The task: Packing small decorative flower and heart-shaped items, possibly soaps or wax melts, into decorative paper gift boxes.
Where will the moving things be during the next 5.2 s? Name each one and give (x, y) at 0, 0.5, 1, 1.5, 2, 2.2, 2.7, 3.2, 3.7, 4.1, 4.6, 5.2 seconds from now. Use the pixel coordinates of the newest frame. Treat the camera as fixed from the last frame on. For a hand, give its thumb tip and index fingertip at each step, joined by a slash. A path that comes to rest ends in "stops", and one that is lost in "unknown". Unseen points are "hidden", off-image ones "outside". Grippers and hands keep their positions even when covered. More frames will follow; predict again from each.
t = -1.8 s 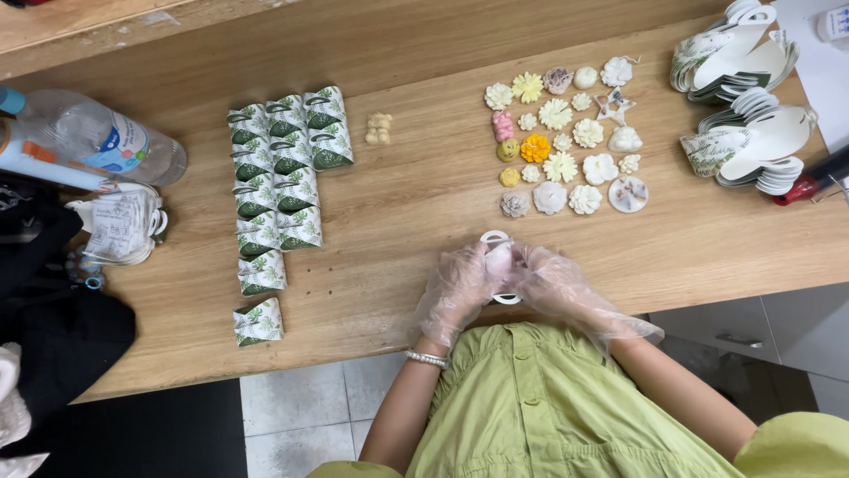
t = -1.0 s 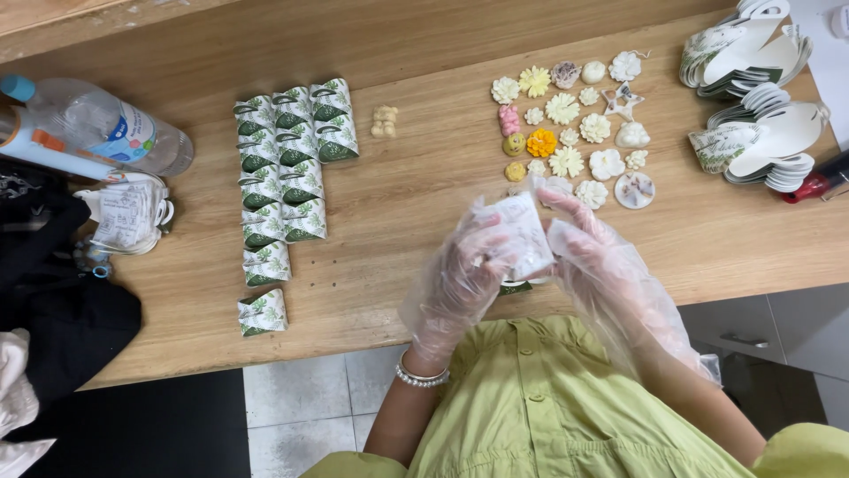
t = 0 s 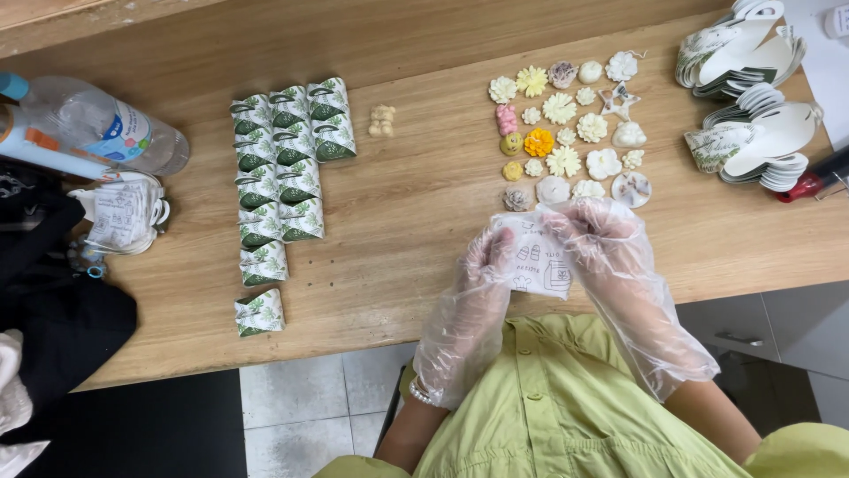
pink heart-shaped soap: (533, 263) (511, 245) (525, 256) (508, 245) (496, 236) (466, 217) (444, 232) (501, 261) (497, 226) (513, 221) (549, 199) (579, 180)
printed clear plastic bag: (536, 258) (511, 234) (530, 256) (512, 244) (501, 236) (470, 219) (465, 239) (517, 264) (497, 226) (502, 218) (434, 185) (461, 243)
left hand: (515, 238)/(526, 232) (493, 216)/(501, 211) (542, 274)/(533, 232) (496, 248)/(503, 221) (475, 206)/(485, 204) (435, 199)/(443, 192) (453, 262)/(434, 196) (510, 333)/(533, 244) (475, 227)/(468, 200) (468, 225)/(476, 207) (385, 198)/(382, 186) (439, 235)/(449, 222)
right hand: (547, 222)/(551, 225) (552, 209)/(556, 182) (546, 211)/(549, 221) (571, 191)/(563, 227) (551, 245)/(558, 220) (552, 242)/(554, 229) (516, 260)/(479, 250) (526, 271)/(505, 241) (542, 241)/(524, 194) (539, 246)/(519, 209) (584, 219)/(544, 181) (599, 215)/(578, 154)

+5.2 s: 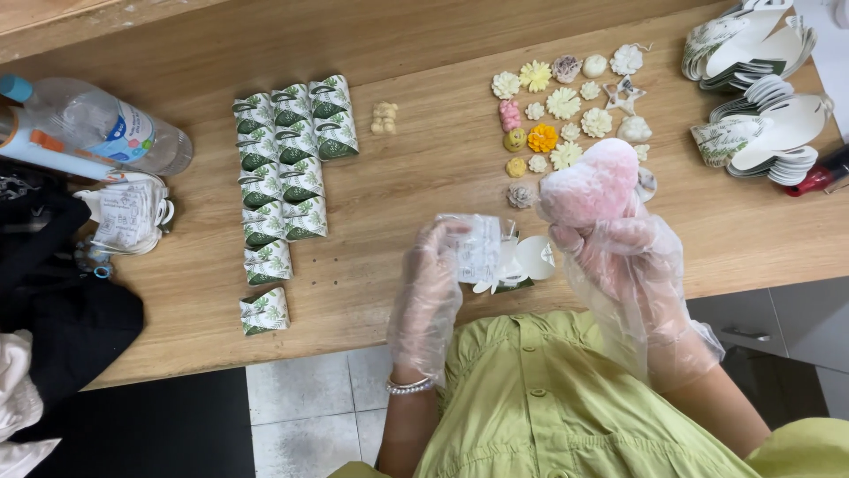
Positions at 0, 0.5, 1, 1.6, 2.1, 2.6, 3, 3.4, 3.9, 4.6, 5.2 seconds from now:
pink heart-shaped soap: (592, 186) (560, 211) (551, 216) (560, 231) (564, 224) (598, 232) (596, 246) (579, 267) (578, 233) (568, 228) (622, 218)
printed clear plastic bag: (471, 250) (496, 324) (519, 307) (525, 333) (526, 311) (546, 333) (546, 336) (549, 332) (532, 350) (538, 334) (502, 323)
unfolded leaf-print paper gift box: (517, 263) (517, 263) (517, 263) (517, 263) (517, 263) (517, 263) (517, 263) (517, 263) (517, 263) (530, 260) (536, 258)
left hand: (449, 242)/(458, 228) (526, 255)/(516, 201) (516, 232)/(515, 227) (513, 225)/(524, 230) (511, 232)/(521, 198) (525, 223)/(539, 209) (562, 265)/(542, 206) (571, 266)/(552, 229) (529, 243)/(542, 242) (563, 251)/(559, 236) (512, 265)/(466, 229)
right hand: (613, 222)/(591, 159) (604, 206)/(581, 166) (604, 194)/(568, 161) (596, 206)/(549, 194) (586, 209)/(543, 203) (604, 241)/(580, 182) (588, 265)/(606, 193) (616, 264)/(640, 181) (599, 280)/(595, 186) (604, 213)/(569, 181) (636, 225)/(624, 208)

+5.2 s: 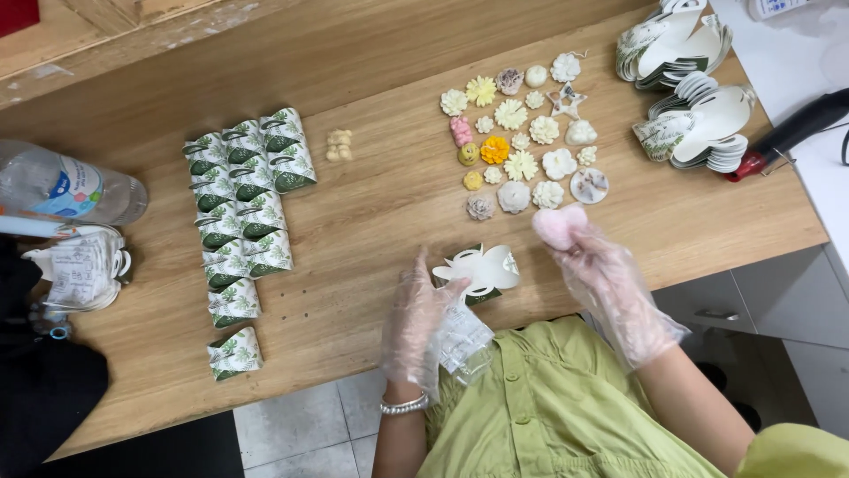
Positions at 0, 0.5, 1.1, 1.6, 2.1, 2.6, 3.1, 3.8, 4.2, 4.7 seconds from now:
pink heart-shaped soap: (558, 226) (489, 242) (479, 250) (472, 261) stops
printed clear plastic bag: (462, 339) (438, 357) (430, 364) (420, 354) (442, 291) (470, 255) (454, 293) (421, 260) (447, 252) (443, 230)
unfolded leaf-print paper gift box: (478, 272) (442, 286) (419, 293) (385, 346) stops
left hand: (465, 280)/(419, 250) (406, 306)/(407, 305) (393, 308)/(392, 308) (398, 294)/(388, 290) (399, 268)/(392, 255) (332, 273)/(360, 271) (390, 271)/(405, 272) (386, 247)/(392, 236) (345, 257)/(332, 233) (420, 274)/(359, 218)
right hand: (579, 230)/(568, 214) (500, 243)/(503, 220) (489, 251)/(504, 237) (486, 253)/(514, 223) (442, 274)/(438, 271) (489, 199)/(498, 223) (481, 241)/(481, 242) (528, 186)/(529, 169) (465, 258)/(466, 246) (488, 216)/(496, 200)

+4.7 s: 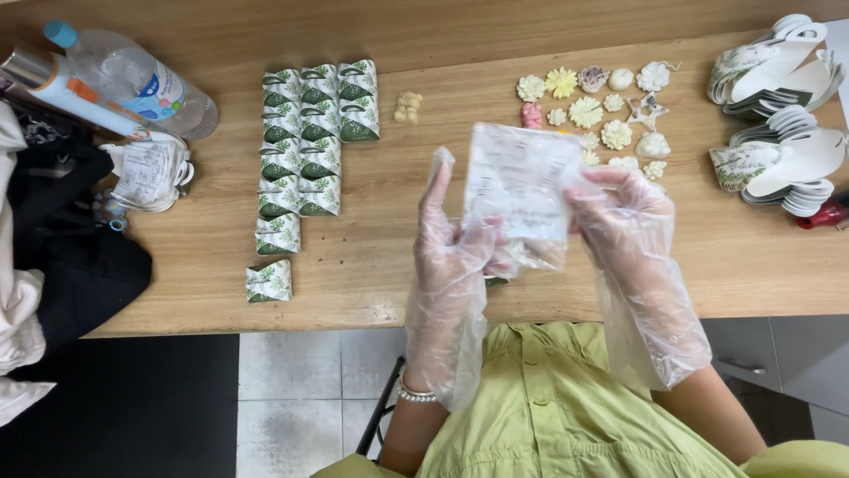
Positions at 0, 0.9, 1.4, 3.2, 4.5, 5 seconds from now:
printed clear plastic bag: (523, 193) (532, 277) (549, 284) outside outside outside
left hand: (493, 229)/(442, 163) (499, 237)/(508, 217) (483, 239)/(503, 254) unknown
right hand: (571, 187)/(580, 175) (556, 240)/(546, 223) (611, 239)/(593, 230) outside unknown

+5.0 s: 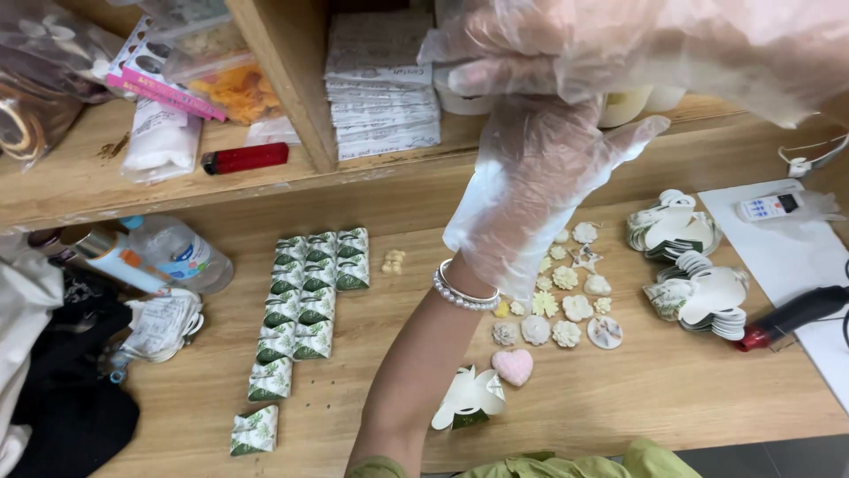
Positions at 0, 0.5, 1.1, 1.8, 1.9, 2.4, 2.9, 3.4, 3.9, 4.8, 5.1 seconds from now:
unfolded leaf-print paper gift box: (470, 397) (470, 397) (470, 397) (533, 381) (592, 374) (731, 406) (722, 407) stops
folded leaf-print paper gift box: (352, 272) (352, 272) (352, 272) (352, 272) (352, 272) (352, 272) (352, 272) (352, 272) (334, 274) (459, 362) (536, 402)
round cream silicone mold: (613, 96) (594, 98) (562, 108) (529, 118) (529, 118) (529, 118) (529, 118) (529, 118) hidden hidden hidden
left hand: (650, 128)/(621, 41) (618, 128)/(579, 55) (455, 367)/(418, 335) (514, 400)/(491, 349) (553, 396)/(523, 335) (594, 414)/(570, 373) (545, 408)/(521, 383) (402, 352)/(376, 328) (320, 280)/(318, 259) (452, 371)/(445, 345) (546, 423)/(532, 378)

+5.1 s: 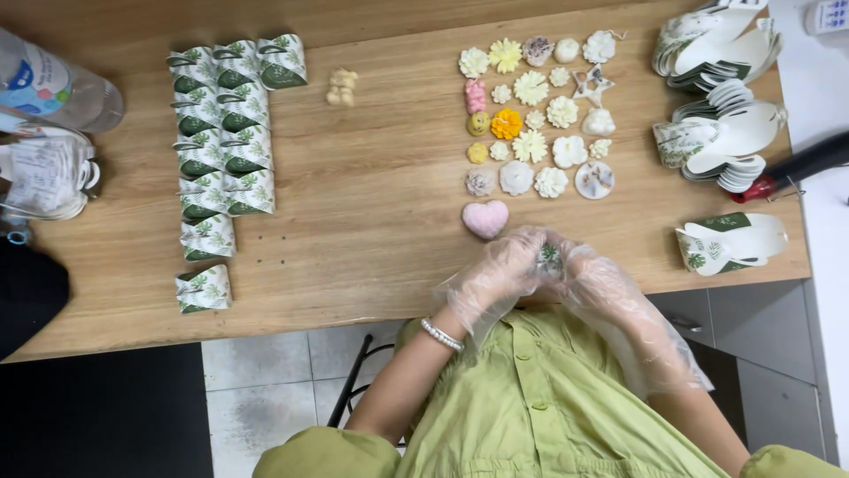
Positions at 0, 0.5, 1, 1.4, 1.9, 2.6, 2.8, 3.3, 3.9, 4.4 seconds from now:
folded leaf-print paper gift box: (548, 258) (572, 247) (582, 240) (578, 241) (593, 249) (586, 247) (584, 241) stops
left hand: (561, 286)/(550, 237) (574, 271)/(576, 213) (587, 263)/(596, 215) (584, 263)/(597, 212) (587, 280)/(594, 221) (580, 268)/(584, 227) (580, 265)/(583, 225) (563, 262)/(581, 231) (562, 261)/(583, 229) (587, 266)/(589, 216)
right hand: (540, 283)/(546, 229) (605, 251)/(607, 226) (597, 254)/(608, 215) (588, 254)/(609, 220) (643, 234)/(637, 232) (619, 259)/(616, 257) (605, 254)/(597, 261) (611, 263)/(598, 254) (603, 245)/(597, 258) (605, 243)/(603, 257)

